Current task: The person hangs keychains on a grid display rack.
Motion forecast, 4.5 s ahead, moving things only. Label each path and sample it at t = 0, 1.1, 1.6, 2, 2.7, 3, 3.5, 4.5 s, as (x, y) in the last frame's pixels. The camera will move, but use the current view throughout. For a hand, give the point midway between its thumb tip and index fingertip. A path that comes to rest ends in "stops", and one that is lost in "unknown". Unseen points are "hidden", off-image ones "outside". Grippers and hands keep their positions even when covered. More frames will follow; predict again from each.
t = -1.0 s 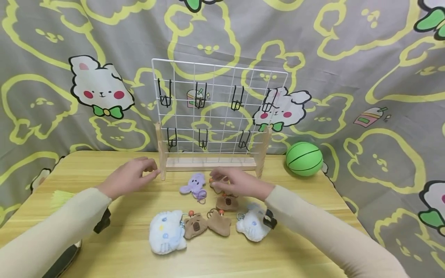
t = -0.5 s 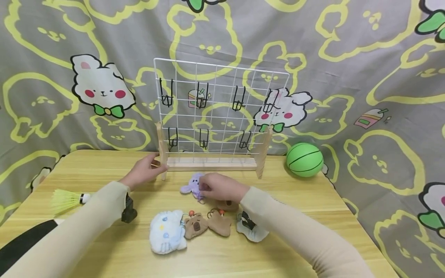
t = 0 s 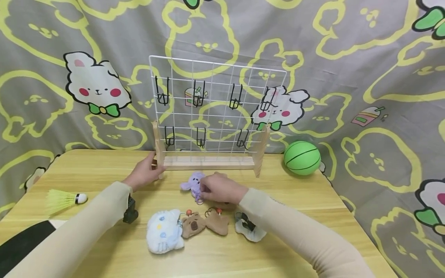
purple plush keychain: (194, 185) (192, 183) (178, 152) (166, 136) (159, 125) (161, 126) stops
right hand: (201, 196) (197, 172) (187, 133) (173, 109) (165, 105) (166, 104) (174, 108) (217, 174)

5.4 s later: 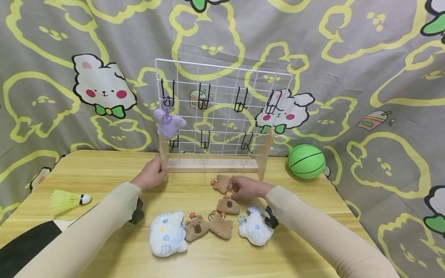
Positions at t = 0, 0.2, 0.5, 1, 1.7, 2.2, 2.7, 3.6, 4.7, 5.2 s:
brown capybara plush keychain: (228, 206) (228, 206) (228, 206) (228, 206) (226, 207) (216, 203) (210, 181) (200, 132) (202, 134) (203, 128)
right hand: (231, 196) (231, 196) (232, 195) (234, 194) (231, 187) (225, 180) (222, 157) (213, 106) (211, 116) (215, 136)

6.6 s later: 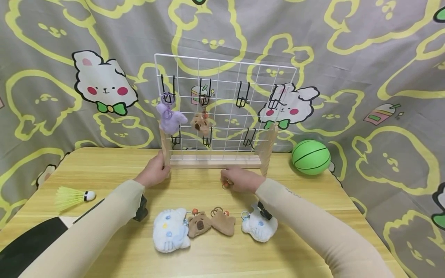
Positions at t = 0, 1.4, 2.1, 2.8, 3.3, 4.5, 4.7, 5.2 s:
brown capybara plush keychain: (229, 181) (243, 170) (256, 141) (260, 122) (257, 123) (246, 134) (243, 124) (243, 124)
right hand: (227, 186) (236, 174) (242, 136) (250, 111) (247, 113) (236, 134) (234, 143) (233, 176)

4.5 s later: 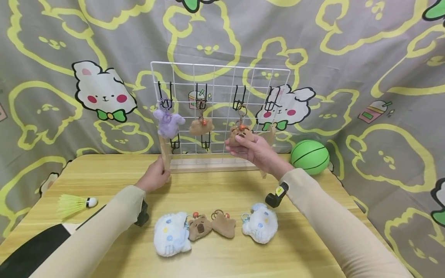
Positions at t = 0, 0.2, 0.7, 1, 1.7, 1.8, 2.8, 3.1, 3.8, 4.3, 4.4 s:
brown capybara plush keychain: (241, 136) (238, 126) stops
white Hello Kitty plush keychain: (260, 224) (260, 224) (260, 224) (260, 224) (264, 230) (264, 230) (257, 222) (257, 221) (263, 190) (275, 154) (276, 148)
right hand: (233, 136) (232, 145) (231, 178) (240, 204) (246, 220) (246, 220) (248, 202) (250, 194) (262, 163) (281, 124) (284, 118)

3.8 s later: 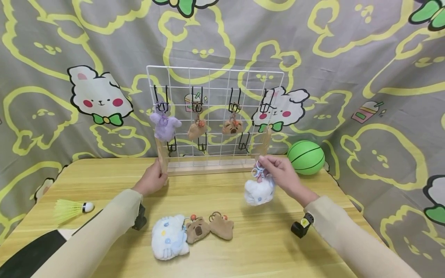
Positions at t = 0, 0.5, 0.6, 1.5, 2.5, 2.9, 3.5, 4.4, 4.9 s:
white Hello Kitty plush keychain: (259, 191) (270, 155) (271, 148) (267, 140) (265, 139) (267, 138) (267, 135) (262, 132) (262, 132)
right hand: (258, 164) (276, 125) (278, 119) (276, 108) (275, 115) (278, 121) (274, 137) (210, 199) (185, 218)

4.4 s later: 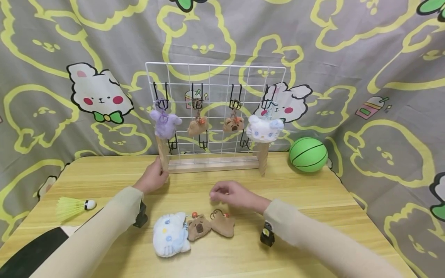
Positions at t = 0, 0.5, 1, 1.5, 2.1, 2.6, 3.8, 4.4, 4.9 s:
white Hello Kitty plush keychain: (171, 235) (171, 235) (171, 235) (171, 235) (172, 234) (174, 224) (183, 182) (176, 173) (174, 172)
left hand: (165, 164) (165, 164) (165, 164) (166, 165) (166, 164) (166, 158) (159, 152) stops
right hand: (210, 197) (186, 216) (187, 224) (188, 223) (191, 213) (191, 202) (177, 156) (173, 151) (170, 150)

